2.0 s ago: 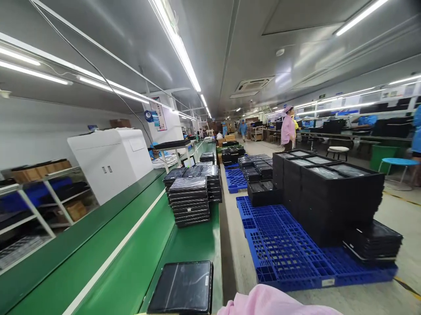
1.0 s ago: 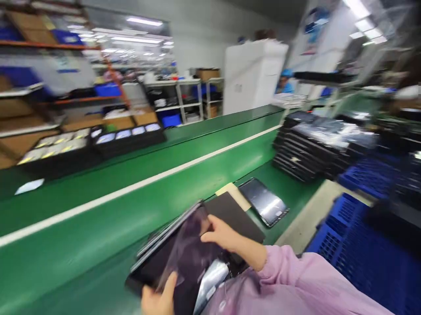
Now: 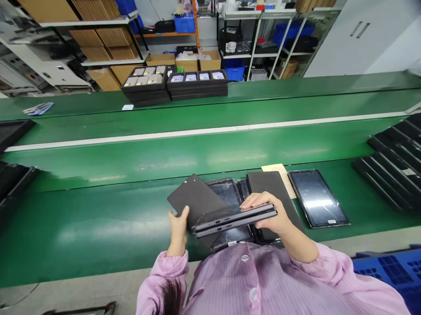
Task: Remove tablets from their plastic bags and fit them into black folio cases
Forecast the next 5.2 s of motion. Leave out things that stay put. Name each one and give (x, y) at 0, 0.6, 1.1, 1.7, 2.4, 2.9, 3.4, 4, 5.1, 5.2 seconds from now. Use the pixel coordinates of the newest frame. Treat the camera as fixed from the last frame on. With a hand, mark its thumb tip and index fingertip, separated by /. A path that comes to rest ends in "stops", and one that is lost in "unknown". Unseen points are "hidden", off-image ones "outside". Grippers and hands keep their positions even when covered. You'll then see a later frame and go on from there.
grey tablet: (236, 222) (244, 219) (252, 233) (245, 227) (240, 222) (235, 220) (233, 217) (235, 220) (251, 234) (243, 234)
grey tablet: (234, 215) (243, 211) (250, 224) (247, 223) (245, 222) (240, 219) (238, 216) (240, 219) (256, 232) (249, 232)
black foam sheet: (196, 201) (217, 208) stops
left hand: (187, 202)/(178, 205) (193, 212)/(192, 197) (228, 244)/(224, 228) unknown
right hand: (256, 230)/(255, 209) (265, 225)/(264, 207) (274, 238)/(271, 214) unknown

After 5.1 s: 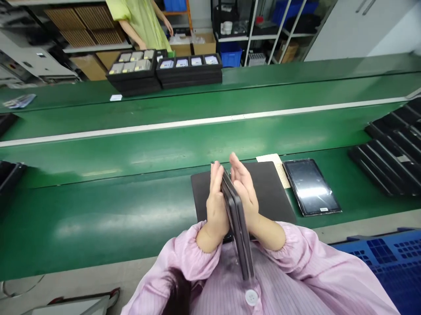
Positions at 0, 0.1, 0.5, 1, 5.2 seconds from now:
grey tablet: (237, 226) (230, 226) (229, 211) (225, 191) (231, 232)
grey tablet: (243, 224) (236, 226) (232, 207) (228, 187) (244, 254)
left hand: (220, 191)/(221, 168) (211, 175)/(220, 160) (209, 164)/(220, 158) (220, 203)/(211, 184) (206, 256)/(210, 232)
right hand: (234, 182)/(230, 162) (226, 171)/(218, 159) (221, 165)/(213, 157) unknown

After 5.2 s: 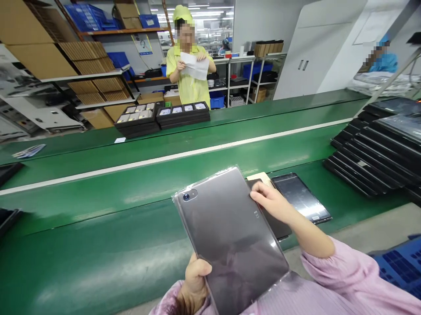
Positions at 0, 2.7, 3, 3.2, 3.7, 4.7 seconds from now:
grey tablet: (230, 241) (211, 216) (219, 208) (226, 214) (226, 210) (243, 215)
grey tablet: (234, 238) (244, 198) (244, 198) (244, 198) (244, 198) hidden
black foam sheet: hidden hidden hidden hidden (203, 220) (242, 221)
clear plastic film: (230, 238) (212, 217) (184, 232) (150, 249) hidden hidden
left hand: (210, 270)/(212, 246) (198, 241)/(201, 218) (209, 238)/(211, 220) (210, 248)/(211, 227) (228, 247)/(226, 208) unknown
right hand: (246, 193)/(254, 198) (232, 196)/(245, 203) unknown

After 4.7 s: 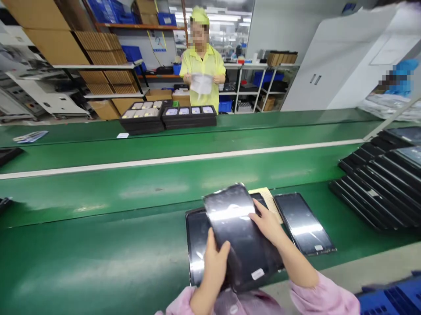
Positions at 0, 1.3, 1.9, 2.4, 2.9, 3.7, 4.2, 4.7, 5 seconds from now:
grey tablet: (242, 236) (257, 209) (307, 217) (314, 218) (320, 218) (325, 220) (316, 213) stops
grey tablet: hidden (276, 223) (309, 219) (312, 218) (313, 218) (315, 220) hidden hidden hidden
black foam sheet: (241, 243) (259, 216) hidden hidden hidden hidden hidden hidden hidden
grey tablet: (199, 245) (199, 245) (199, 245) (199, 245) (199, 245) (199, 245) (199, 245) (215, 247) (215, 245)
clear plastic film: (199, 245) (199, 245) (199, 245) (199, 245) (199, 245) (199, 245) (199, 245) (214, 242) (211, 273)
right hand: (249, 214)/(248, 201) (268, 227)/(269, 225) (311, 205)/(310, 207) (315, 209)/(317, 211) (319, 211)/(323, 214) (322, 213)/(328, 217) (300, 199)/(306, 188) (217, 206)/(217, 209) (217, 285)/(223, 290)

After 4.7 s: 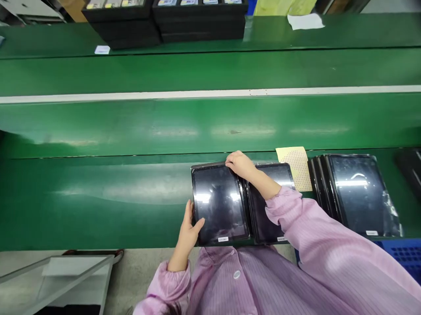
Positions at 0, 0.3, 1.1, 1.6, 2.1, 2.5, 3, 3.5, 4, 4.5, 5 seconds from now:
grey tablet: (220, 204) (220, 202) (220, 201) (217, 200) (226, 191) (226, 191) (226, 191) (226, 191) (217, 202) (207, 207) (215, 213)
grey tablet: (271, 203) (271, 203) (271, 203) (271, 203) (271, 203) (271, 203) (271, 203) (271, 203) (281, 199) (230, 206) (219, 214)
clear plastic film: (220, 202) (214, 232) (216, 178) (214, 186) (226, 191) (226, 191) (226, 191) (226, 191) (217, 202) (205, 207) hidden
clear plastic film: (271, 203) (271, 203) (271, 203) (271, 203) (271, 203) (277, 181) (281, 195) (280, 215) (283, 200) (230, 206) (219, 214)
left hand: (204, 216)/(188, 200) (203, 216)/(192, 202) (206, 189)/(202, 176) (203, 187)/(197, 178) (267, 236)/(267, 223) (242, 196)/(243, 200) (255, 233)/(257, 229) (258, 234)/(262, 237) (202, 197)/(190, 195) (197, 197)/(193, 195) unknown
right hand: (226, 162)/(225, 165) (221, 251)/(226, 253) (222, 174)/(224, 178) (229, 205)/(226, 203) (279, 161)/(275, 153) (320, 188)/(316, 180) (285, 195)/(280, 190) (291, 209)/(291, 203) (291, 200)/(292, 193) (243, 198)/(244, 193) (225, 201)/(233, 198)

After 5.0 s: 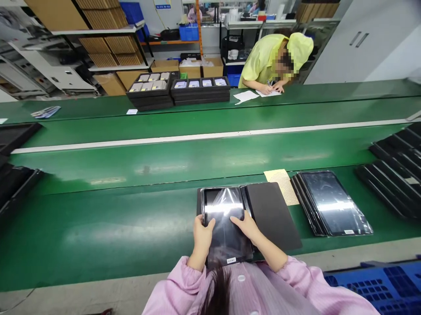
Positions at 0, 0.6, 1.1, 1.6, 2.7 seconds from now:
grey tablet: (224, 227) (220, 212) (217, 215) (215, 216) (211, 211)
grey tablet: (227, 227) (220, 218) (219, 222) (217, 225) (209, 219)
right hand: (231, 217)/(237, 215) (227, 220)/(235, 212) (240, 226)/(238, 210) (240, 233)/(237, 213) (230, 224)/(228, 209)

